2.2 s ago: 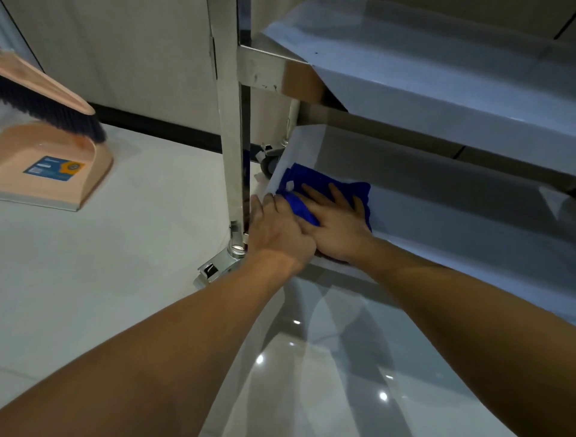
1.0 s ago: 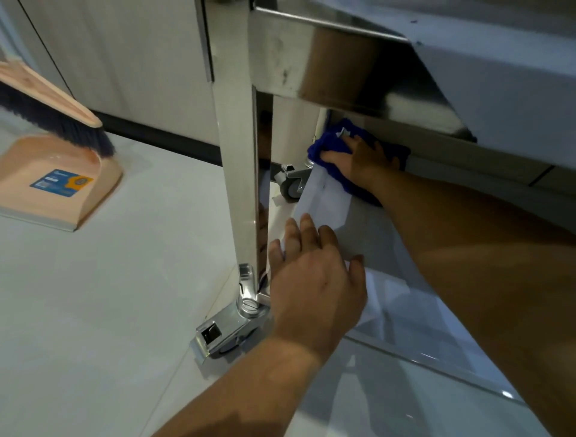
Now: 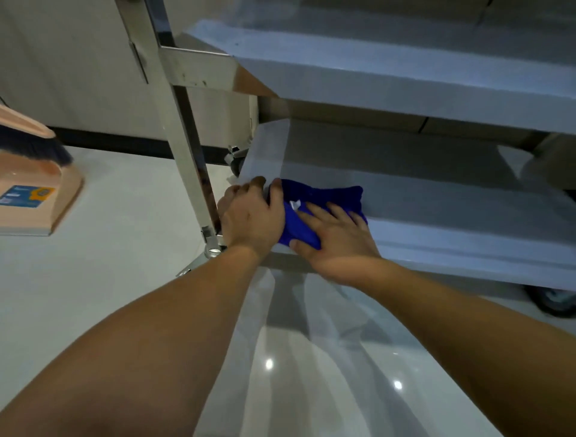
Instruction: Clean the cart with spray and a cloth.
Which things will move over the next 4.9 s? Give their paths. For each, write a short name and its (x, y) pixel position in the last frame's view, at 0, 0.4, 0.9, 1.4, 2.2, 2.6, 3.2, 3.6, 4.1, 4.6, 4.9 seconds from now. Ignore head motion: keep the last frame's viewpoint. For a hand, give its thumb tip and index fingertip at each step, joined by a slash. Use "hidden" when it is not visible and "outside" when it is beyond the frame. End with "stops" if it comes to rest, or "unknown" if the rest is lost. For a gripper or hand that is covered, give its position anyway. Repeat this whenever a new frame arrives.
blue cleaning cloth: (317, 209) (339, 203) (328, 149) (329, 135) (395, 243) (409, 228) (398, 155) (401, 156) (454, 231) (466, 187) (457, 151)
left hand: (273, 178)/(270, 191) (322, 184)/(317, 191) (328, 206)/(312, 200) (332, 208)/(312, 201) (343, 209)/(323, 191) (364, 195)/(358, 202) (384, 213)/(363, 207) (380, 213)/(360, 209) (378, 211)/(360, 200) (438, 228)/(417, 221) (444, 223)/(423, 208)
right hand: (291, 235)/(295, 204) (300, 221)/(309, 185) (305, 160)/(320, 138) (312, 145)/(324, 126) (385, 253)/(390, 229) (387, 211)/(393, 195) (387, 143)/(391, 137) (392, 147)/(393, 153) (447, 236)/(452, 212) (456, 180)/(476, 168) (442, 143)/(456, 129)

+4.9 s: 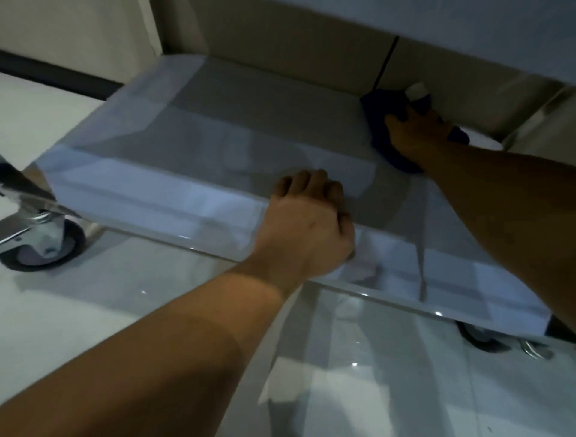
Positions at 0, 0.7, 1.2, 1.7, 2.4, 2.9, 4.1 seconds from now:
blue cleaning cloth: (405, 126) (424, 235) (509, 295) (477, 175) (478, 182) (523, 333) (140, 216)
left hand: (340, 214)/(327, 192) (340, 214)/(329, 191) (426, 253)/(423, 239) (419, 240)/(408, 208) (425, 239)/(403, 218) (429, 238)/(406, 219) (6, 223)/(40, 210)
right hand: (385, 111)/(411, 97) (402, 235)/(418, 209) (481, 269)/(504, 243) (457, 161)/(480, 147) (459, 179)/(471, 161) (490, 349)/(511, 294) (145, 265)/(110, 175)

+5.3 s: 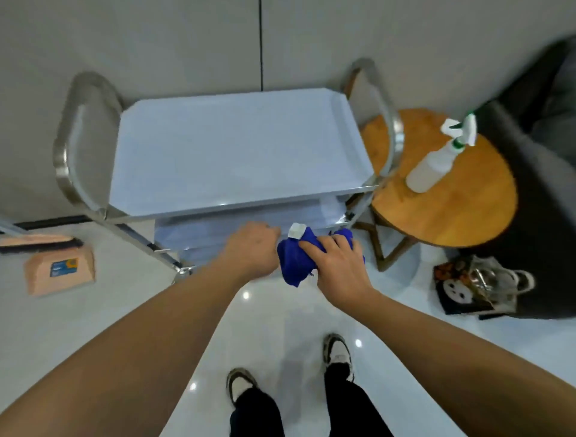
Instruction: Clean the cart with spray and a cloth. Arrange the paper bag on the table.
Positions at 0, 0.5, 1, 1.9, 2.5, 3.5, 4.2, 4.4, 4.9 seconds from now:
blue cleaning cloth: (308, 254) (510, 220) (528, 157) (521, 157) hidden hidden hidden hidden hidden
left hand: (272, 243)/(274, 240) (451, 181)/(459, 170) (467, 154)/(464, 146) (564, 138)/outside outside outside outside outside outside
right hand: (323, 276)/(307, 246) (501, 239)/(507, 201) (519, 174)/(520, 150) (555, 171)/outside outside outside outside outside outside

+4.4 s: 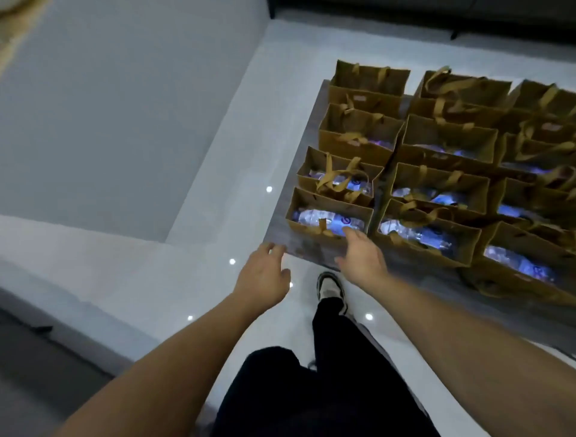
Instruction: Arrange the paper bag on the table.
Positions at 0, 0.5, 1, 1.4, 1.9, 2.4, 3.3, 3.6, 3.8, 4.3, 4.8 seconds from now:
brown paper bag with bottle: (328, 219) (334, 220) (326, 221) (314, 236) (321, 233) stops
brown paper bag with bottle: (338, 178) (338, 178) (338, 178) (338, 178) (338, 176) (340, 165) (342, 172) (341, 173) (342, 175) (341, 171) (335, 166)
left hand: (287, 267)/(283, 244) (304, 216)/(308, 212) (297, 217)/(300, 221) (288, 205)/(291, 205) (324, 190)/(324, 189) (318, 180)/(317, 178) (318, 148)/(326, 144) (327, 138)/(330, 140) (326, 139)/(331, 132) (320, 132)/(327, 130) (321, 105)/(327, 107)
right hand: (335, 256)/(345, 228) (344, 227)/(340, 225) (340, 235)/(336, 234) (338, 222)/(340, 225) (359, 192)/(355, 192) (356, 162)/(357, 167) (346, 176)/(350, 185) (371, 138)/(378, 128) (371, 139)/(371, 139) (348, 148)/(360, 112) (346, 148)/(356, 145)

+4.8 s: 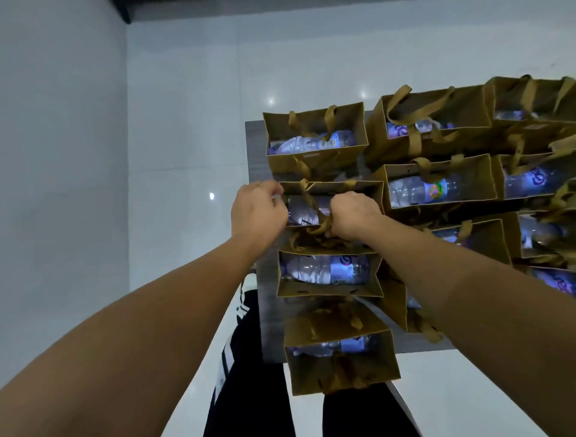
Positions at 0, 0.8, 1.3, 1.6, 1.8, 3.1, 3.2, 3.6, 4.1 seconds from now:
brown paper bag with bottle: (328, 205) (329, 201) (325, 208) (324, 206) (324, 206) (334, 150) (338, 110) (306, 114) (312, 140)
brown paper bag with bottle: (316, 140) (322, 133) (309, 137) (302, 138) (302, 139) (270, 167) (289, 180) (313, 195) (304, 197)
left hand: (272, 194)/(279, 189) (298, 158)/(308, 131) (289, 134)/(276, 135) (284, 126)/(275, 131) (282, 126)/(279, 123) (259, 167)/(257, 167) (263, 174)/(260, 178) (303, 198)/(298, 191) (271, 132)/(262, 130)
right hand: (324, 231)/(334, 221) (331, 185)/(336, 194) (324, 209)/(328, 185) (335, 221)/(334, 183) (338, 224)/(336, 191) (359, 135)/(369, 140) (364, 91)/(373, 93) (316, 89)/(320, 95) (338, 129)/(359, 94)

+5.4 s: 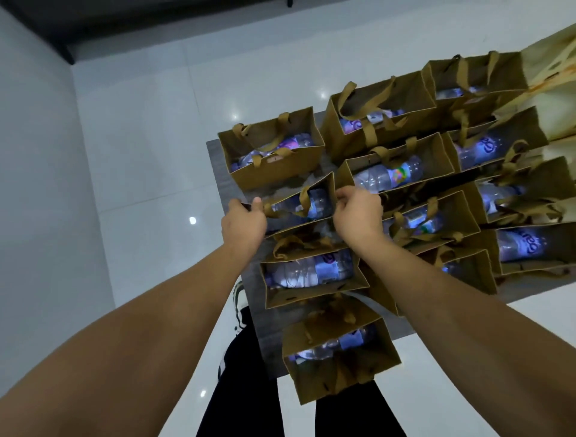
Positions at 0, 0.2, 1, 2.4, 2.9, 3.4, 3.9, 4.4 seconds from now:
brown paper bag with bottle: (425, 225) (425, 225) (425, 225) (425, 225) (418, 223) (415, 217) (421, 228) (421, 228)
brown paper bag with bottle: (445, 275) (445, 275) (445, 275) (445, 275) (445, 275) (445, 275) (442, 277) (447, 298)
left hand: (255, 196)/(250, 207) (274, 196)/(261, 193) (373, 137)/(366, 117) (391, 181)/(387, 175) (423, 254)/(413, 251) (405, 237)/(408, 236) (412, 274)/(410, 264) (414, 303)/(413, 297)
right hand: (342, 201)/(337, 194) (351, 208)/(352, 192) (420, 115)/(405, 100) (425, 170)/(419, 164) (443, 233)/(434, 234) (446, 222)/(438, 216) (459, 298)/(447, 293) (463, 318)/(457, 312)

